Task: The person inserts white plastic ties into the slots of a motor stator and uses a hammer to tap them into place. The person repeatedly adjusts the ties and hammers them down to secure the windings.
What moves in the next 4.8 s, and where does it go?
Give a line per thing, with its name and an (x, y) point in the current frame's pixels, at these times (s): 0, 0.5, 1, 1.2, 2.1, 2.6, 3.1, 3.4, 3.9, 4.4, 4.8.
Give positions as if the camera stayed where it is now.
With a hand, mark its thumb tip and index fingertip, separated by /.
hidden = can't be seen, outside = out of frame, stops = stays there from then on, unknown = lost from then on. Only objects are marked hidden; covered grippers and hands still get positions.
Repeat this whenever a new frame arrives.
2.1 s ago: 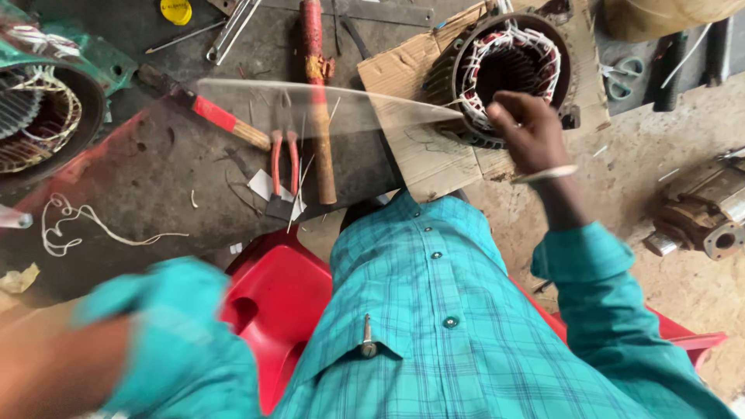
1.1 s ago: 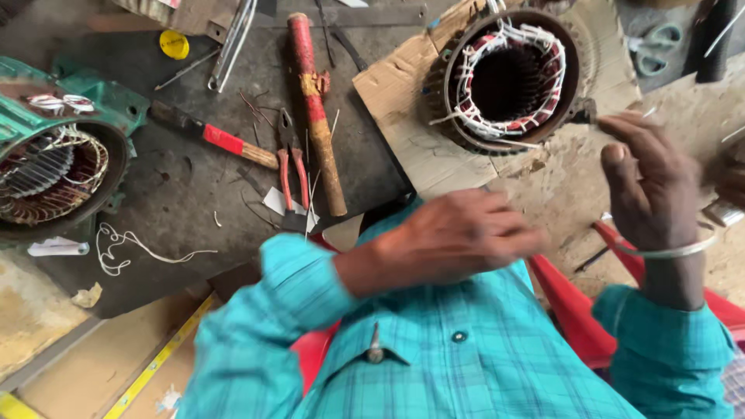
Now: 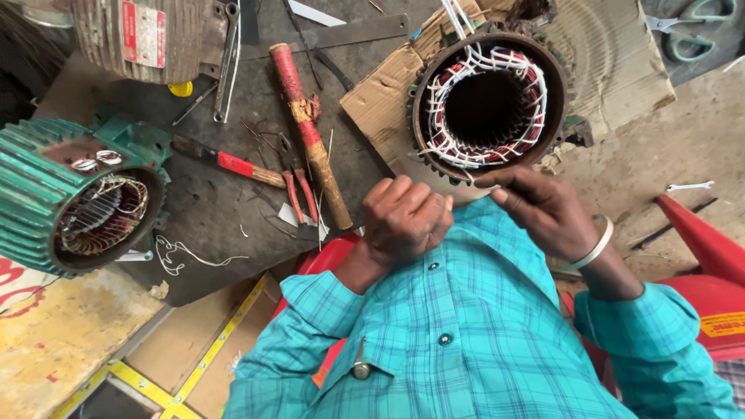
white lacing tie cord: (466, 178) (494, 169) (491, 162) (493, 155) (510, 121) (519, 115) (510, 120) (504, 118) (495, 124) (433, 129) (393, 139)
left hand: (452, 199)/(430, 210) (424, 172)/(413, 145) (416, 169)/(408, 149) (425, 174)/(421, 155) (495, 142)/(496, 126) (469, 140)/(471, 125) (465, 131)/(470, 114) (475, 123)/(473, 106) (467, 117)/(461, 116) (298, 146)/(312, 157) (209, 172)/(225, 170)
right hand: (497, 196)/(482, 182) (510, 143)/(495, 125) (512, 128)/(505, 135) (502, 97)/(505, 103) (511, 67)/(511, 54) (527, 51)/(521, 45) (525, 63)/(512, 55) (506, 76)/(500, 69) (567, 91)/(557, 82) (492, 109)/(458, 60) outside

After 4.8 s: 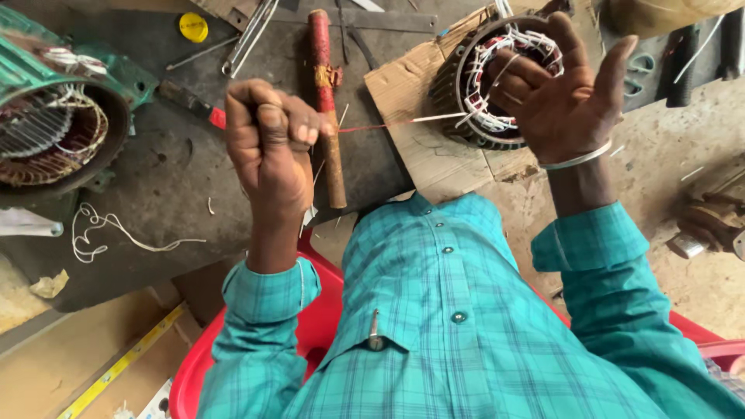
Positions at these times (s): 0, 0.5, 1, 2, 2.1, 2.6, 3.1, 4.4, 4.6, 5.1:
brown motor stator with white-laced windings: (508, 81) (508, 81) (508, 81) (508, 81) (508, 81) (508, 81) (508, 81) (477, 106) (461, 97) (419, 97)
white lacing tie cord: (433, 118) (386, 161) (400, 202) (510, 209) (508, 196) (492, 174) (500, 141) stops
brown cardboard sheet: (484, 101) (484, 101) (484, 101) (484, 101) (484, 101) (484, 101) (484, 101) (474, 132) (459, 127) (415, 112)
left hand: (272, 99)/(279, 108) (212, 309)/(167, 308) (174, 266)/(141, 262) (455, 129)/(454, 106) (463, 121)/(455, 118) (412, 82)/(409, 87) (385, 166)/(383, 164) (412, 219)/(404, 213) (412, 207)/(404, 198) (425, 143)/(415, 135)
right hand: (640, 56)/(561, 30) (489, 105)/(493, 91) (466, 151)/(492, 171) (576, 265)/(557, 277) (582, 246)/(564, 255) (600, 168)/(567, 174) (622, 128)/(633, 116) (568, 0)/(541, 19) (562, 11)/(543, 14) (568, 203)/(566, 199)

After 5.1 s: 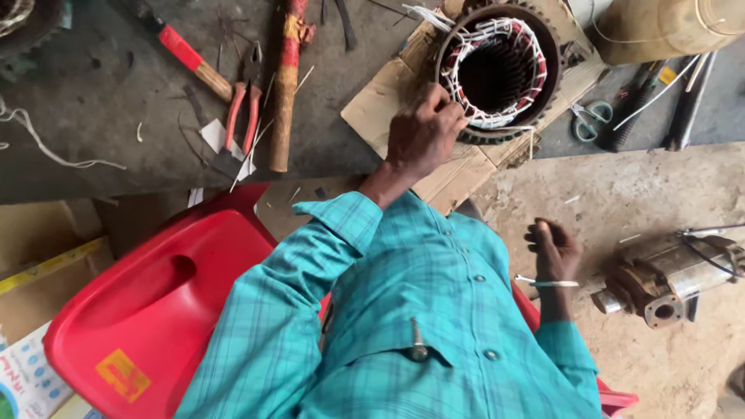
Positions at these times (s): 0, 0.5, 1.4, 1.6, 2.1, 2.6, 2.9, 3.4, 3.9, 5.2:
white lacing tie cord: (518, 129) (491, 116) (500, 123) (498, 119) (507, 131) (512, 124) (492, 123) (491, 120) (511, 137) (508, 134)
left hand: (469, 116)/(463, 103) (466, 134)/(456, 136) (446, 102)/(438, 112) (429, 91)/(437, 109) (404, 48)/(379, 44) (412, 38)/(380, 49) (414, 41)/(377, 54) (417, 41)/(397, 63) (426, 41)/(394, 48) (412, 55)/(402, 54)
right hand: (544, 219)/(539, 215) (505, 112)/(502, 100) (474, 101)/(474, 89) (477, 110)/(471, 99) (475, 112)/(469, 109) (488, 112)/(487, 106) (490, 108)/(492, 105) (490, 117)/(479, 112) (472, 113)/(475, 110) (479, 120)/(484, 117)

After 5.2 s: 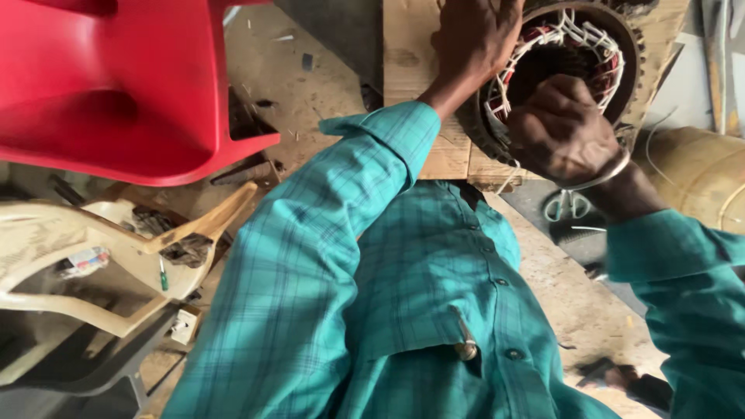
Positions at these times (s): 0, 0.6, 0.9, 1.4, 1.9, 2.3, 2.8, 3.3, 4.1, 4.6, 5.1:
white lacing tie cord: (512, 169) (518, 146) (518, 156) (531, 141) (527, 150) (527, 125) (555, 85) (548, 87) (546, 92) (535, 88) (540, 87)
left hand: (505, 7)/outside (527, 14)/outside (528, 4)/outside (498, 78)/(500, 74) (552, 102)/(546, 85) (529, 108)/(535, 64) (512, 111)/(504, 104) (502, 102)/(504, 96) (495, 119)/(501, 101) (493, 106)/(503, 92) (493, 102)/(499, 90)
right hand: (506, 133)/(514, 135) (525, 130)/(537, 128) (551, 134)/(568, 130) (538, 127)/(553, 120) (555, 95)/(561, 90) (554, 107)/(581, 80) (613, 69)/(648, 62) (584, 83)/(619, 63) (576, 78)/(603, 68) (560, 75)/(575, 66) (569, 73)/(584, 71)

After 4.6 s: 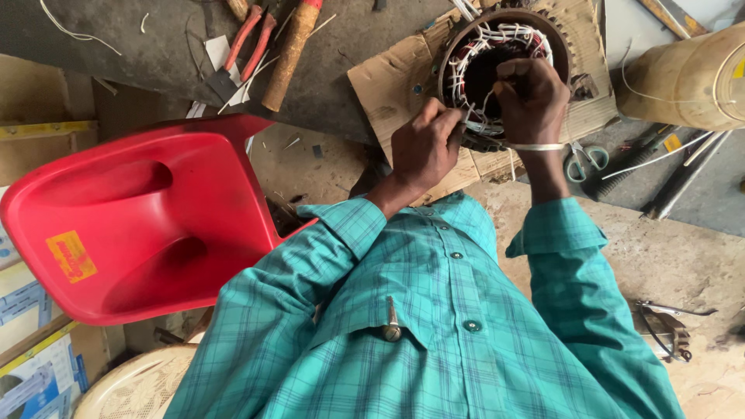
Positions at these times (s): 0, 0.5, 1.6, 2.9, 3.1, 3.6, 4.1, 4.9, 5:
white lacing tie cord: (487, 101) (488, 99) (493, 100) (498, 98) (498, 99) (494, 100) (494, 101) (495, 131) (490, 129)
left hand: (463, 129)/(464, 116) (462, 126)/(461, 117) (466, 114)/(452, 113) (471, 125)/(461, 111) (479, 135)/(468, 122) (463, 123)/(456, 119) (466, 133)/(464, 119) (484, 108)/(484, 118) (485, 103)/(486, 118)
right hand: (501, 84)/(506, 73) (503, 80)/(511, 74) (509, 79)/(513, 74) (516, 80)/(519, 75) (516, 79)/(519, 75) (515, 78)/(518, 73) (516, 82)/(520, 79) (556, 151)/(564, 138) (608, 166)/(617, 155)

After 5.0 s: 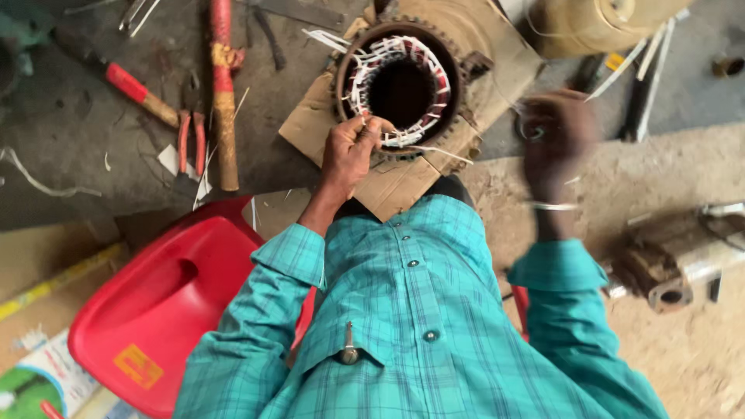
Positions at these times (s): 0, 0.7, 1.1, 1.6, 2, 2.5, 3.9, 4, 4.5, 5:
white lacing tie cord: (399, 139) (389, 120) (372, 116) (361, 119) (366, 115) (359, 110) (349, 95) (350, 93) (359, 94) (366, 103)
red-faced mallet with metal shaft: (647, 79) (600, 111) (495, 217) (378, 193) (387, 169) (403, 170) (413, 96) (406, 112) (408, 110) (391, 167)
left hand: (381, 120)/(392, 130) (382, 96)/(392, 108) (372, 103)/(383, 117) (368, 106)/(379, 121) (360, 107)/(373, 121) (355, 100)/(367, 115) (346, 92)/(343, 97) (348, 95)/(343, 98) (355, 95)/(352, 95) (364, 95)/(363, 91)
right hand: (534, 121)/(533, 110) (592, 140)/(608, 121) (460, 240)/(479, 230) (393, 209)/(394, 220) (403, 201)/(406, 223) (419, 197)/(417, 220) (424, 135)/(436, 154) (432, 138)/(447, 155) (427, 148)/(442, 168) (399, 196)/(402, 206)

